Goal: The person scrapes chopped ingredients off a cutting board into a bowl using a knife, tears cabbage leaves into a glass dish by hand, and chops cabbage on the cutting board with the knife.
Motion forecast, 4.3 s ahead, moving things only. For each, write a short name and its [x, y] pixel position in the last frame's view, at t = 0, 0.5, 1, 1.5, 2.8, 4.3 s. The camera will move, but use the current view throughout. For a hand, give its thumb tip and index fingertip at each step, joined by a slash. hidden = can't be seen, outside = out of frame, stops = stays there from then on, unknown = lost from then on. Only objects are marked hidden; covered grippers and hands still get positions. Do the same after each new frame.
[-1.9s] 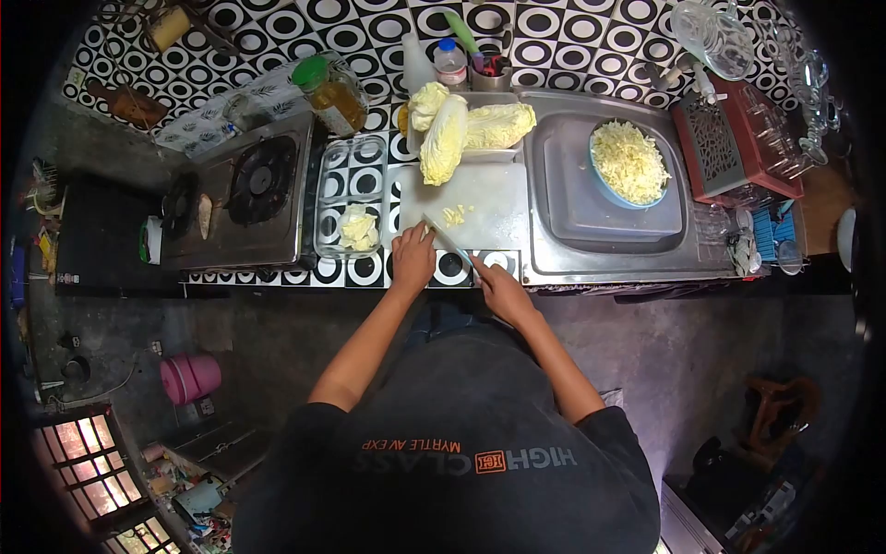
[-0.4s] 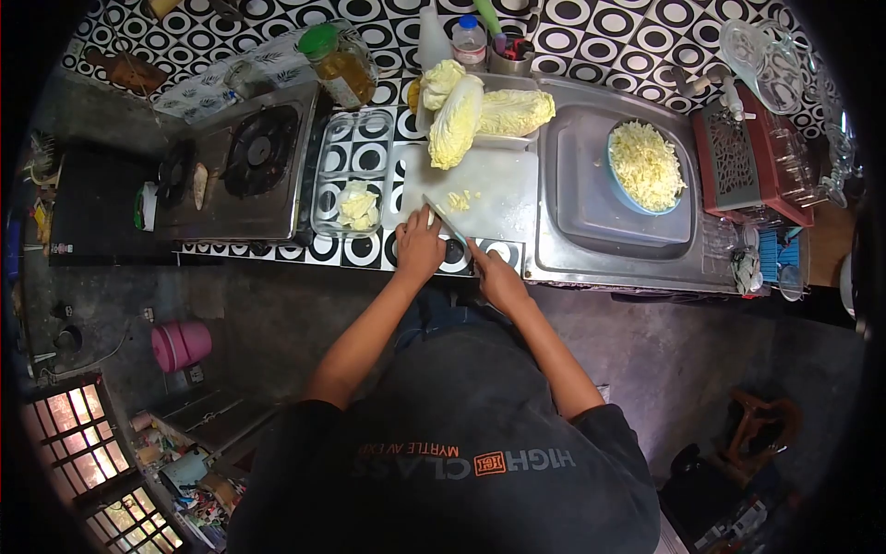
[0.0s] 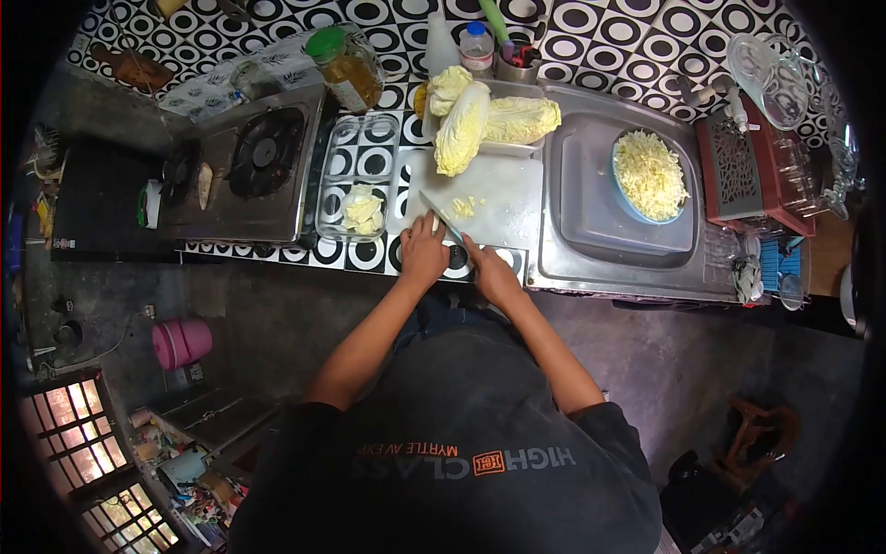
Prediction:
kitchen knife with light blue handle: [453, 229] [444, 209] [457, 235] [463, 243] stops
left hand: [441, 248]/[441, 222] [439, 244]/[438, 217] [439, 228]/[431, 210] stops
right hand: [475, 263]/[465, 234] [466, 242]/[455, 211] [481, 268]/[473, 238] [485, 275]/[478, 246] [493, 283]/[487, 254] [492, 282]/[484, 254]

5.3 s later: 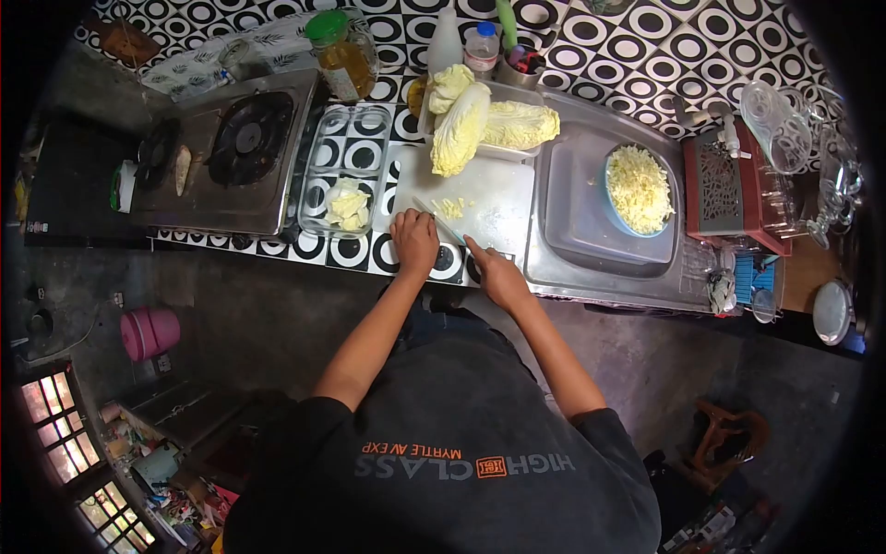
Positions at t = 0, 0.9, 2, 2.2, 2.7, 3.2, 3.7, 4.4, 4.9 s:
kitchen knife with light blue handle: [448, 231] [427, 205] [448, 230] [452, 232] [454, 238] [452, 246] [452, 249] [451, 243] [455, 241]
right hand: [487, 273]/[468, 235] [452, 238]/[437, 207] [472, 263]/[461, 234] [474, 263]/[462, 234] [476, 270]/[467, 242] [473, 278]/[465, 248] [464, 282]/[460, 253] [466, 287]/[463, 256] [475, 277]/[468, 248]

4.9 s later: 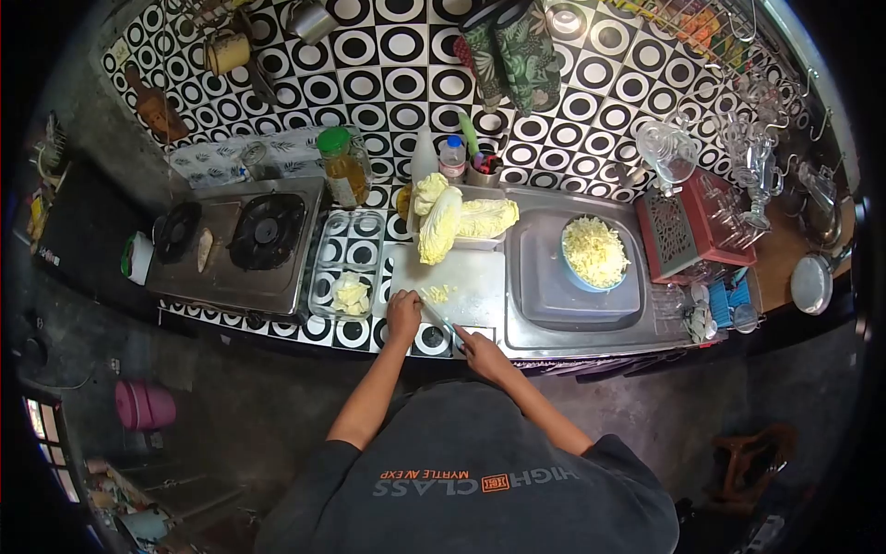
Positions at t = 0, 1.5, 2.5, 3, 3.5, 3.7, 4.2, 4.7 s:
kitchen knife with light blue handle: [443, 319] [449, 325] [444, 313] [434, 305] [423, 298] [422, 298] [433, 302] [429, 313]
right hand: [462, 347]/[454, 323] [468, 349]/[458, 325] [475, 342]/[458, 316] [462, 334]/[447, 309] [450, 326]/[437, 304] [445, 323]/[433, 301] [455, 328]/[444, 304] [446, 343]/[440, 317]

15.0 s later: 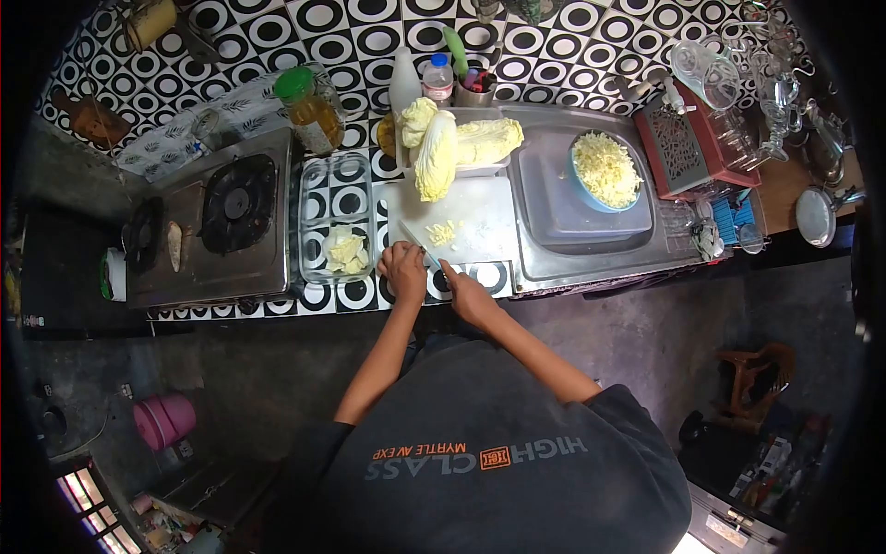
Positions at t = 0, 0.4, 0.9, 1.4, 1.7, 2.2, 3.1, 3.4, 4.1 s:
kitchen knife with light blue handle: [432, 256] [430, 256] [425, 248] [445, 239] [451, 244] [455, 246] [473, 231] [503, 228] [513, 221]
white cutting board: [450, 220] [450, 220] [450, 220] [450, 220] [450, 220] [450, 220] [450, 220] [451, 222] [459, 236]
left hand: [420, 256]/[419, 251] [420, 257]/[419, 252] [419, 257]/[417, 252] [433, 244]/[427, 240] [421, 246]/[414, 239] [421, 270]/[411, 251] [421, 228]/[417, 216] [407, 254]/[393, 241] [416, 269]/[404, 256]
right hand: [455, 292]/[444, 259] [451, 289]/[442, 256] [446, 281]/[437, 250] [469, 269]/[458, 243] [480, 269]/[467, 245] [490, 260]/[471, 243] [504, 243]/[491, 223] [530, 243]/[532, 234] [528, 237]/[528, 231]

